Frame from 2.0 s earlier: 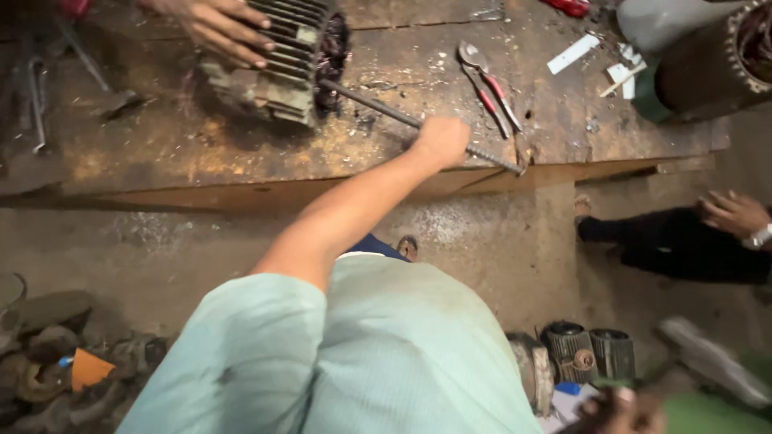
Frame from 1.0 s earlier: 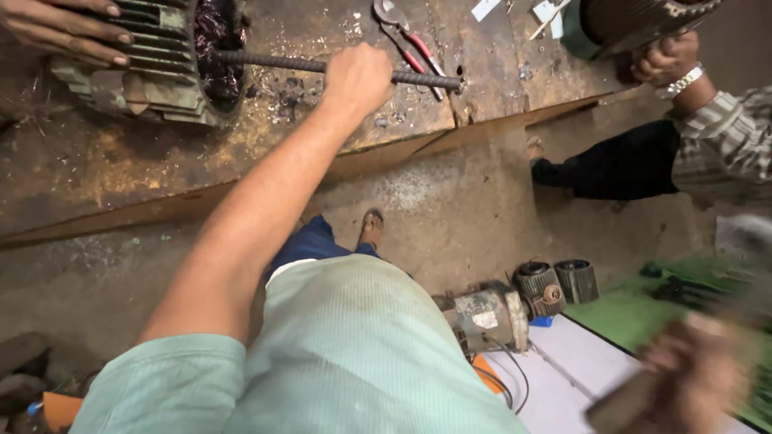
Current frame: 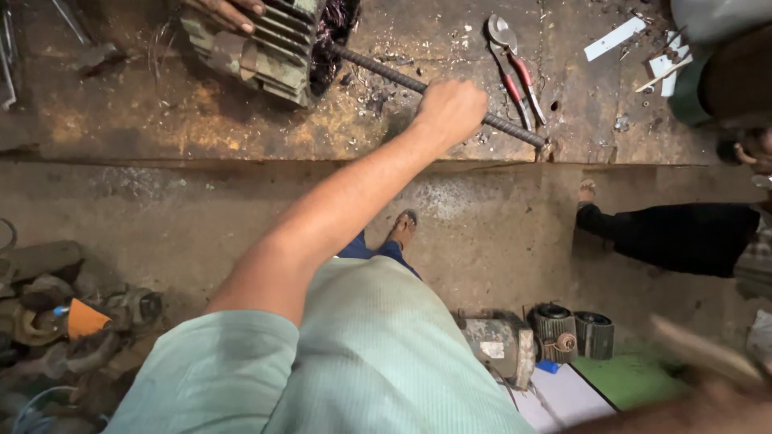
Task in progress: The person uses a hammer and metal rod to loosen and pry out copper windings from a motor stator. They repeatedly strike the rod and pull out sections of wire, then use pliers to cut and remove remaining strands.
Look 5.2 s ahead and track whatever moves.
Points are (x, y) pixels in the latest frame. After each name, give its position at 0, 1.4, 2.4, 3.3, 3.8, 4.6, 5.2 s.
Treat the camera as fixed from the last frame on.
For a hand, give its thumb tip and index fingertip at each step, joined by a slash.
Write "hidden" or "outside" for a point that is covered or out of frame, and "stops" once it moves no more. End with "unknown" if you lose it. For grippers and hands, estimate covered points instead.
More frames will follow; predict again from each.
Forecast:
short sledge hammer with wooden handle: (724, 359) (601, 367) outside (452, 244) (510, 292) (600, 365) (550, 317)
long forked metal rod: (434, 95) (390, 97) (394, 105) (381, 90) (383, 102) stops
left hand: (471, 107)/(467, 110) (436, 121)/(433, 123) (435, 121)/(430, 127) (423, 104)/(419, 107) (419, 117)/(415, 121) (406, 113)/(405, 117) (410, 114)/(408, 120)
right hand: outside (580, 374)/(578, 384) outside (431, 254)/(434, 252) unknown

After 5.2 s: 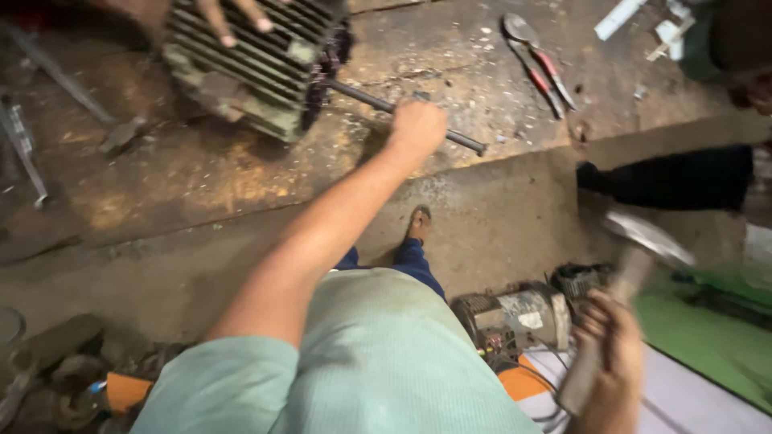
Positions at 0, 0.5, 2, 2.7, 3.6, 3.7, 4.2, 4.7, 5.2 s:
short sledge hammer with wooden handle: (621, 289) (489, 238) (520, 131) stops
long forked metal rod: (402, 115) (399, 115) (377, 119) (378, 103) (526, 133) (527, 116) (506, 53) (515, 47) (515, 47)
finned motor stator: (256, 63) (256, 63) (256, 63) (256, 63) (256, 63) (256, 63) (262, 53) (316, 39) (318, 40)
left hand: (435, 121)/(432, 126) (431, 119)/(428, 124) (325, 305)/(316, 300) (238, 199)/(233, 203) outside/(132, 1) outside/(132, 1) outside (277, 10)/(226, 34) (265, 6)/(237, 29)
right hand: (600, 294)/(604, 301) (475, 250)/(476, 242) (519, 149)/(527, 116) (397, 126)/(416, 122) (575, 177)/(590, 171) (576, 160)/(590, 153) (547, 107)/(556, 98) (412, 12)/outside outside

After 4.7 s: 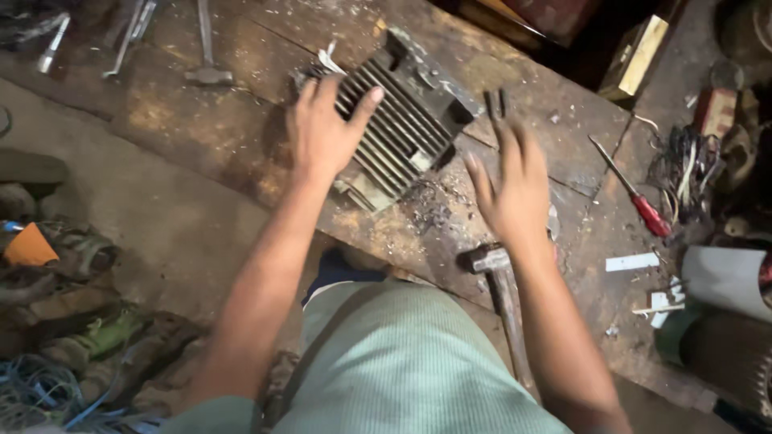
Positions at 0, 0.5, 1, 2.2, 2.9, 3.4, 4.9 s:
finned motor stator: (396, 127) (395, 125) (441, 165) (413, 187) (404, 177) (395, 177) (395, 177)
left hand: (378, 97)/(335, 80) (373, 87)/(345, 83) (451, 148)/(425, 115) (344, 185)/(397, 144) (417, 223)/(409, 200) (414, 202)/(404, 186) (424, 199)/(402, 193)
right hand: (470, 165)/(499, 130) (404, 82)/(439, 76) (480, 153)/(504, 171) (309, 263)/(339, 236) (487, 276)/(500, 276) (544, 254)/(556, 243) (435, 237)/(440, 221)

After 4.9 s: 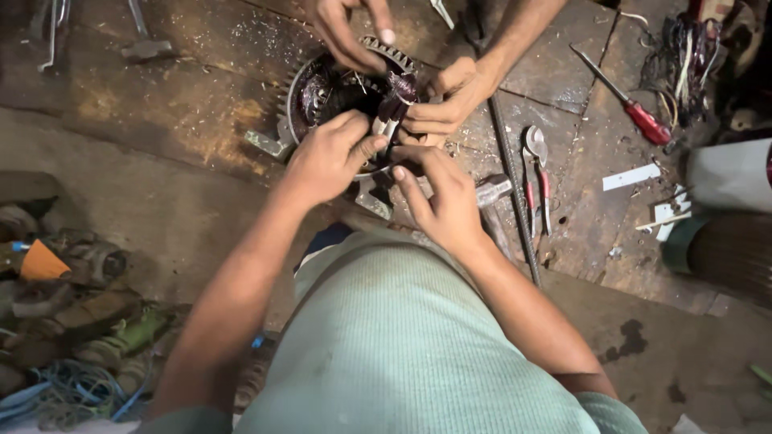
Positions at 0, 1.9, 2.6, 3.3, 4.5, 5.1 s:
combination pliers with thick red handles: hidden hidden (406, 271) (423, 199) (459, 192) (470, 188)
right hand: (400, 174)/(404, 156) (392, 270)/(397, 257) (398, 297)/(407, 285) (426, 237)/(440, 212) (441, 202)/(453, 190) (460, 210)/(464, 202)

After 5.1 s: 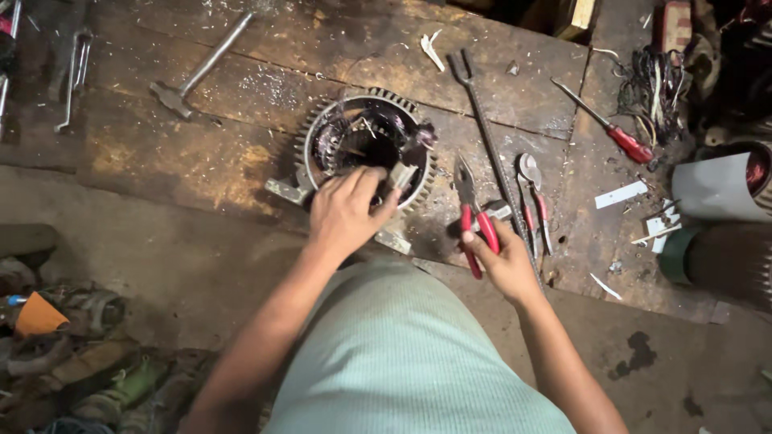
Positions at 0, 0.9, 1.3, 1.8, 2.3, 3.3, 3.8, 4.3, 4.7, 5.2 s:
combination pliers with thick red handles: (472, 217) (459, 208) (442, 219) (441, 225) (416, 227) (436, 233) (424, 247) (476, 223) (501, 151) (456, 214)
copper wire bundle with white insulation: (410, 157) (404, 152) (407, 156) (409, 158) (404, 163) (419, 160) (420, 144) (414, 169) (411, 146) (407, 152)
left hand: (396, 190)/(382, 175) (391, 184)/(377, 169) (381, 178)/(376, 174) (390, 175)/(385, 167) (391, 181)/(383, 172) (412, 193)/(405, 181) (416, 170)/(397, 169) (414, 154)/(399, 139) (414, 174)/(403, 158) (405, 155)/(395, 147)
right hand: (465, 238)/(467, 231) (465, 238)/(472, 231) (452, 250)/(461, 232) (461, 258)/(462, 245) (434, 259)/(435, 238) (444, 247)/(448, 216) (432, 266)/(432, 229) (471, 285)/(455, 250) (498, 174)/(464, 160) (459, 245)/(468, 198)

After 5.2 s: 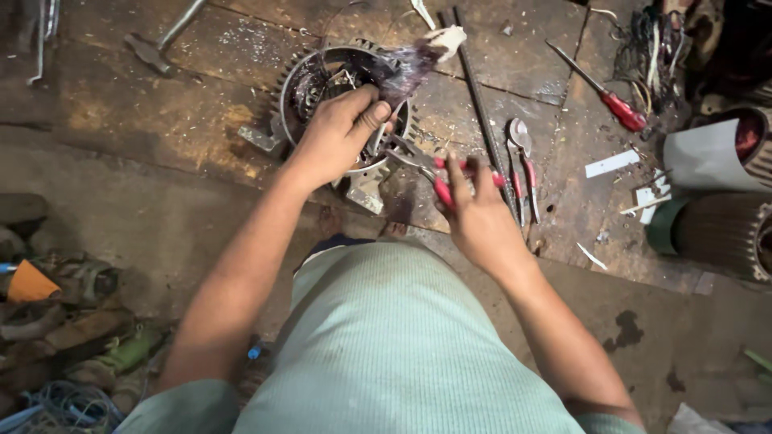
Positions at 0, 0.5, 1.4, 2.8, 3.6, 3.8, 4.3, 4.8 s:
combination pliers with thick red handles: (440, 172) (414, 168) (456, 199) (424, 201) (448, 219) (455, 237) (504, 169) (472, 191)
copper wire bundle with white insulation: (388, 102) (396, 89) (378, 131) (367, 164) (377, 239) (356, 227) (255, 185) (301, 211)
left hand: (387, 106)/(377, 100) (403, 93)/(403, 97) (380, 160)/(371, 152) (371, 179)/(349, 170) (387, 245)/(355, 250) (361, 252)/(324, 252) (219, 196)/(234, 208) (226, 205)/(244, 226)
right hand: (442, 204)/(453, 156) (426, 193)/(436, 152) (477, 230)/(454, 209) (433, 222)/(410, 212) (451, 258)/(423, 237) (490, 267)/(460, 248) (487, 179)/(511, 150) (336, 190)/(343, 144)

